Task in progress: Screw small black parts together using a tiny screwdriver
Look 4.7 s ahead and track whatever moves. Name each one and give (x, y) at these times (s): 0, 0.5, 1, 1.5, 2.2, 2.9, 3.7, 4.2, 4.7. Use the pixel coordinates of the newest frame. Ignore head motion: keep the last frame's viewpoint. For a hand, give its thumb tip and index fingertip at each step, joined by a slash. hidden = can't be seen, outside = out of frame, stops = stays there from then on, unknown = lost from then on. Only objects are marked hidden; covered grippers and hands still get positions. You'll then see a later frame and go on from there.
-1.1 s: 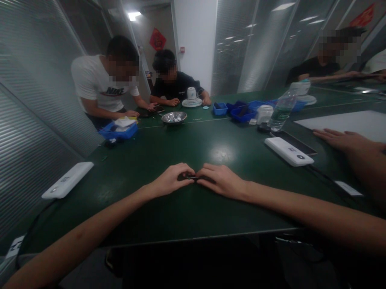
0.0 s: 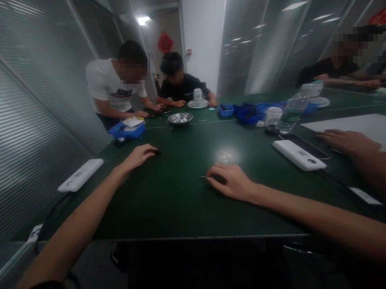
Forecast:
small black part: (157, 153) (145, 151) (141, 150) (139, 151) (140, 150) stops
left hand: (156, 155)/(158, 152) (144, 154)/(142, 151) (139, 153)/(137, 151) (136, 150)/(135, 148) (139, 152)/(139, 150) (139, 153)/(138, 149) (139, 155)/(141, 153) (134, 148)/(139, 146) (143, 153)/(144, 149)

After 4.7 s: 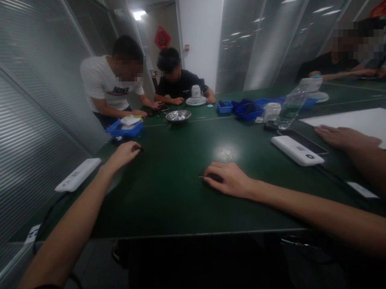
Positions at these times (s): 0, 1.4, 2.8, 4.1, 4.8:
small black part: (141, 149) (197, 178) (198, 176) (190, 168) (139, 149)
tiny screwdriver: (201, 177) (201, 177) (203, 176) (206, 168) (207, 169)
left hand: (141, 151)/(143, 148) (197, 182)/(200, 179) (196, 181)/(201, 177) (186, 170)/(193, 166) (135, 146)/(139, 148)
right hand: (208, 180)/(206, 177) (206, 181)/(204, 179) (209, 179)/(207, 178) (211, 171)/(212, 170) (211, 172)/(212, 171)

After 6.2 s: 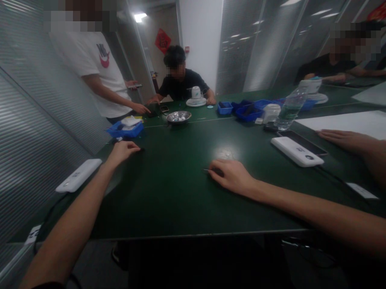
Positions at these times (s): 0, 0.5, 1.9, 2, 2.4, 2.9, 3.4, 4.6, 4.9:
small black part: (142, 149) (141, 149) (143, 149) (150, 149) (194, 177) (195, 175) (198, 178) (161, 153) (155, 148)
tiny screwdriver: (207, 169) (206, 169) (207, 169) (207, 169) (203, 176) (202, 176) (202, 176) (207, 168) (207, 169)
left hand: (140, 150)/(139, 150) (141, 148)/(141, 146) (144, 151)/(142, 148) (150, 153)/(149, 150) (192, 179)/(195, 175) (195, 180)/(197, 176) (199, 183)/(201, 178) (159, 157)/(162, 146) (151, 150)/(156, 141)
right hand: (212, 173)/(212, 172) (212, 173)/(212, 172) (211, 173)/(211, 172) (211, 174)/(211, 172) (209, 180)/(207, 177) (208, 181)/(206, 178) (206, 180)/(205, 177) (212, 171)/(212, 171) (212, 172)/(212, 171)

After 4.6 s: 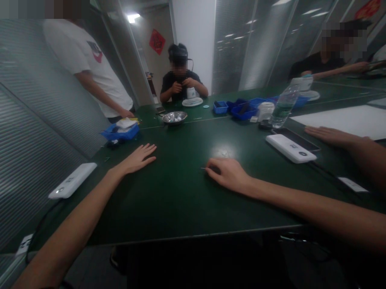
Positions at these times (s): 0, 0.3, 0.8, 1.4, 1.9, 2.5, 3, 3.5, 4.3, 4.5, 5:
small black part: (157, 154) (151, 150) (150, 150) (151, 151) (142, 148) stops
left hand: (155, 159)/(158, 148) (148, 152)/(152, 142) (151, 151)/(154, 150) (153, 151)/(154, 150) (142, 146)/(141, 145) (138, 146)/(137, 146) (139, 148)/(138, 148) (136, 151)/(140, 148) (139, 150)/(142, 149) stops

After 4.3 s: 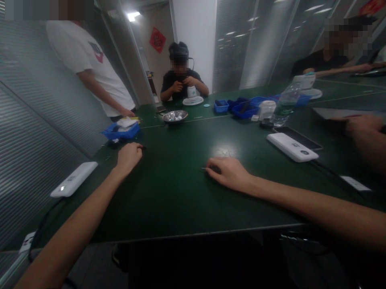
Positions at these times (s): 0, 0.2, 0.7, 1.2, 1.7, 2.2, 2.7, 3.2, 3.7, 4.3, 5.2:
small black part: (144, 148) (144, 148) (144, 148) (175, 157) (194, 172) (194, 172) (194, 176) (191, 173) hidden hidden (142, 150)
tiny screwdriver: (204, 169) (205, 168) (205, 168) (204, 168) (203, 170) (201, 172) (198, 175) (199, 173) (204, 163) stops
left hand: (140, 149)/(142, 148) (142, 150)/(143, 148) (141, 149)/(142, 147) (172, 159)/(175, 156) (180, 160)/(185, 160) (190, 176)/(195, 170) (194, 180)/(195, 176) (186, 174)/(194, 171) (195, 186)/(208, 179) (151, 154)/(156, 149) (139, 142)/(141, 140)
right hand: (209, 171)/(209, 170) (209, 171)/(209, 170) (209, 171)/(209, 170) (209, 171)/(208, 170) (208, 173)/(207, 171) (207, 175)/(206, 172) (203, 180)/(201, 178) (206, 177)/(204, 173) (208, 166)/(209, 165) stops

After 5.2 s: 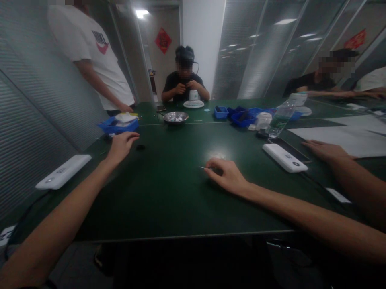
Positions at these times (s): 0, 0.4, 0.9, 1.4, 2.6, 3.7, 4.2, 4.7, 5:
small black part: (141, 147) (141, 147) (141, 147) (142, 147) hidden (143, 147) (143, 146) (187, 172) (187, 174)
tiny screwdriver: (203, 167) (202, 168) (202, 168) (202, 168) (202, 169) (203, 170) (203, 171) (198, 176) (197, 176)
left hand: (138, 138)/(140, 137) (139, 144)/(139, 141) (140, 145)/(139, 143) (140, 146)/(140, 145) (146, 150)/(144, 150) (142, 147)/(144, 146) (143, 147)/(141, 146) (183, 174)/(183, 171) (186, 177)/(187, 172)
right hand: (207, 171)/(208, 170) (207, 171)/(208, 171) (207, 171)/(207, 171) (207, 172)/(207, 172) (207, 172)/(207, 172) (208, 173)/(208, 173) (207, 175)/(207, 174) (205, 181)/(202, 177) (206, 181)/(201, 176)

